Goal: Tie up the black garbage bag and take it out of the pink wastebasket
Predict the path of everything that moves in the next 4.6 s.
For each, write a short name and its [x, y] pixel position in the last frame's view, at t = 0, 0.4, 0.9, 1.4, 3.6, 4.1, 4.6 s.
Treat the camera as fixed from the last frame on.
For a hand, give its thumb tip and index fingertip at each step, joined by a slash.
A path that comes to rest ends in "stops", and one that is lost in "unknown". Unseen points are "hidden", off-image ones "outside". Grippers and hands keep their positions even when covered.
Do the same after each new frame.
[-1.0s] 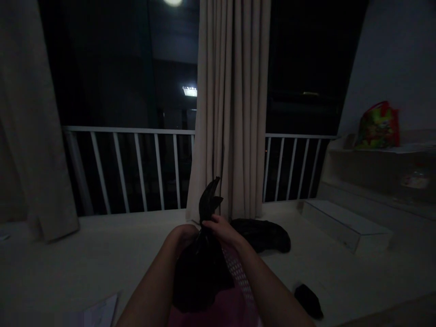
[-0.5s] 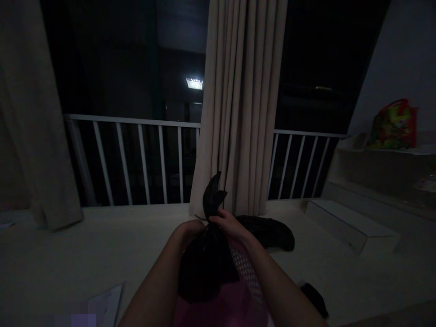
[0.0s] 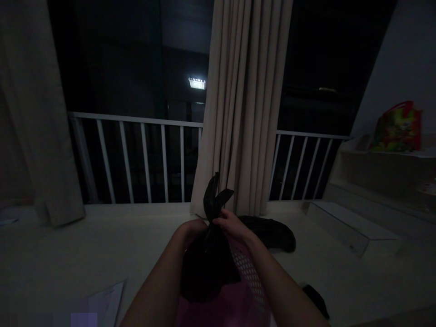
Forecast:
tied black garbage bag: [208, 260] [209, 262] [212, 259] [216, 256] [218, 249] [218, 244] [219, 243]
right hand: [213, 222]/[209, 213] [217, 223]/[211, 218] [221, 217]/[216, 215] [224, 212]/[222, 214] [233, 197]/[230, 198] [233, 209]/[229, 204] [231, 209]/[230, 204]

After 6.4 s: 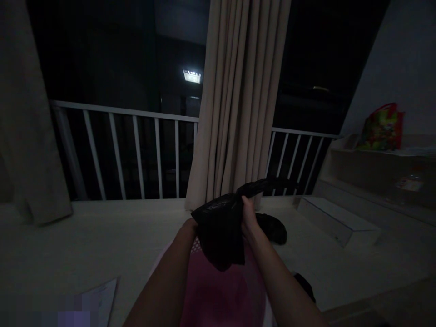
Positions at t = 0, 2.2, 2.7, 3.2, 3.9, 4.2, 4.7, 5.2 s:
tied black garbage bag: [221, 229] [223, 219] [235, 212] [255, 206] [269, 209] [273, 211] [279, 213] [284, 218]
right hand: [238, 196]/[237, 196] [241, 186]/[240, 181] [256, 179]/[257, 174] [272, 175]/[275, 174] [286, 181]/[291, 181] [288, 184]/[290, 180] [292, 188]/[293, 184] [295, 192]/[294, 187]

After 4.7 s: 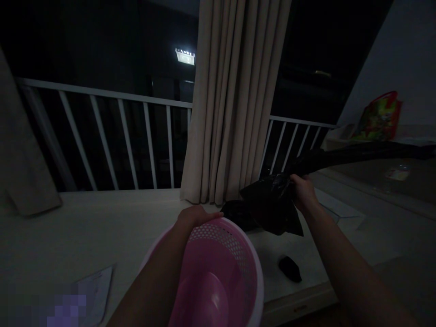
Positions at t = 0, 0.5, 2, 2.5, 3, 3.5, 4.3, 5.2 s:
tied black garbage bag: [272, 203] [277, 207] [278, 216] [279, 221] [278, 225] [274, 228] stops
pink plastic wastebasket: [206, 276] [204, 274] [206, 272] [207, 269] [207, 266] [207, 265] [209, 251] [209, 251]
right hand: [287, 177]/[288, 173] [289, 181]/[289, 176] [285, 196]/[284, 193] [283, 200]/[283, 196] [282, 205]/[285, 199] [279, 205]/[284, 203] [281, 206]/[284, 206] [279, 208]/[282, 208]

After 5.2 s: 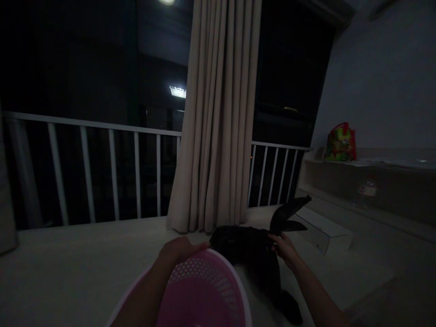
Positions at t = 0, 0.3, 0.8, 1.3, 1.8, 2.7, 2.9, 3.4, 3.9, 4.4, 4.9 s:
tied black garbage bag: [263, 259] [262, 259] [262, 258] [262, 260] [262, 262] [261, 268] [261, 269] [262, 270] [262, 271] [262, 272] [263, 275]
pink plastic wastebasket: [192, 297] [193, 298] [192, 298] [192, 298] [191, 304] [189, 316] stops
right hand: [267, 234]/[270, 234] [267, 235]/[270, 235] [266, 235]/[270, 235] [266, 235]/[269, 235] [266, 236]/[268, 236] [265, 241]/[268, 241] stops

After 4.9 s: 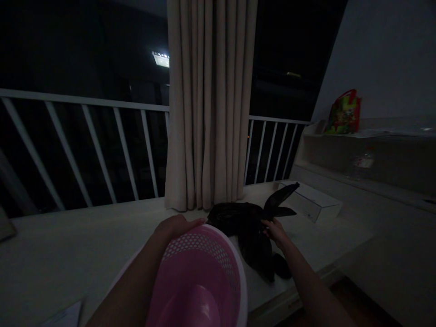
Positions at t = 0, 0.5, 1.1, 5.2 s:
small black rolled bundle: [282, 267] [282, 267] [282, 267] [291, 257]
right hand: [261, 220]/[264, 220] [261, 223]/[264, 222] [261, 227]/[263, 226] [297, 250]/[293, 250]

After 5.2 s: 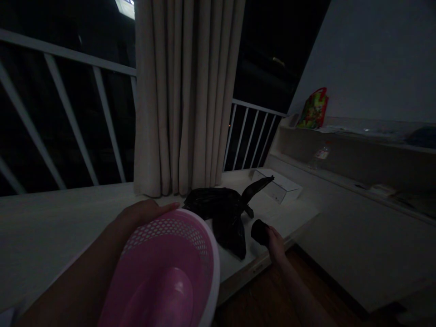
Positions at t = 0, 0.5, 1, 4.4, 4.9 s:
pink plastic wastebasket: hidden [159, 269] [158, 274] hidden [168, 319]
small black rolled bundle: [260, 233] [250, 221] [222, 205] [150, 227] [145, 228]
right hand: [265, 227]/[262, 227] [254, 212]/[252, 215] [226, 195]/[224, 196] [159, 192]/[149, 201] [147, 204]/[148, 204]

